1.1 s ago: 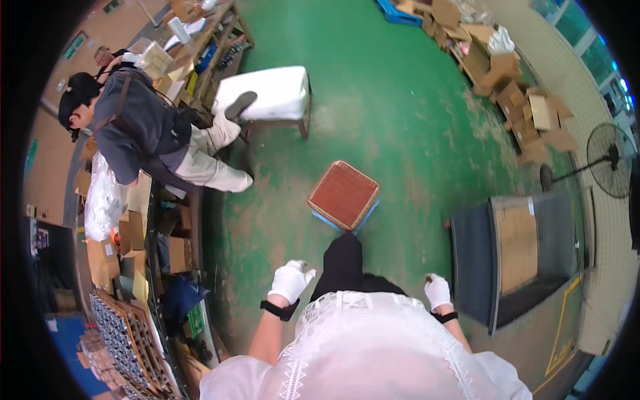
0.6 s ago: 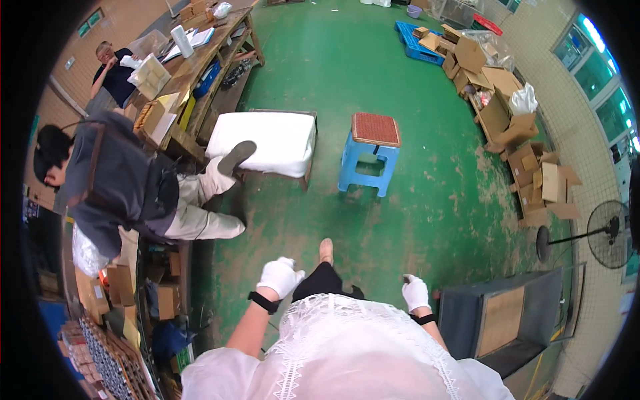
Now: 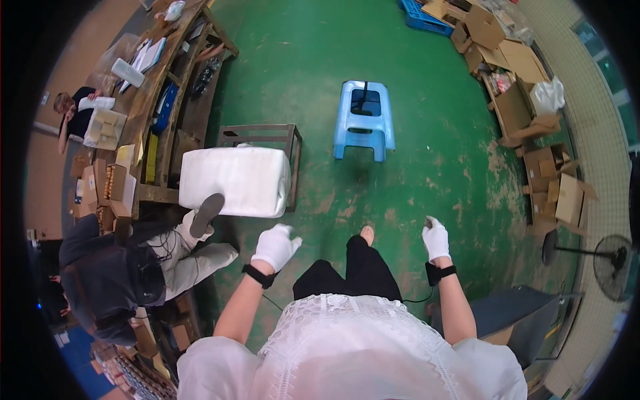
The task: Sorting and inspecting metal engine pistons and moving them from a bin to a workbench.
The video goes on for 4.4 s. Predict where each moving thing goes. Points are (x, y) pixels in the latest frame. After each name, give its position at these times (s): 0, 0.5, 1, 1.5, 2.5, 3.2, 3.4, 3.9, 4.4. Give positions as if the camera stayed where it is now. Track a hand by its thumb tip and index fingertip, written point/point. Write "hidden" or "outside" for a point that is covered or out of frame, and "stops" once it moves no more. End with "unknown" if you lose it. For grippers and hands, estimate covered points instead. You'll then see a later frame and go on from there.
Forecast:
blue plastic stool with brown woven seat pad: (364, 119) (364, 119) (364, 119) (365, 140) (267, 91) (273, 79) (276, 75) (268, 73) (268, 73)
left hand: (300, 242)/(291, 233) (296, 197)/(286, 199) (265, 171)/(259, 178) (298, 144)/(298, 152) (295, 79)/(294, 87) (329, 37)/(330, 42) (332, 38)/(333, 42) (340, 40)/(343, 47) (410, 78)/(417, 80)
right hand: (426, 225)/(426, 218) (404, 116)/(403, 113) (376, 80)/(376, 80) (363, 91)/(365, 93) (289, 54)/(289, 55) (281, 54)/(285, 53) (288, 54)/(290, 52) (301, 51)/(304, 49) (268, 61)/(263, 62)

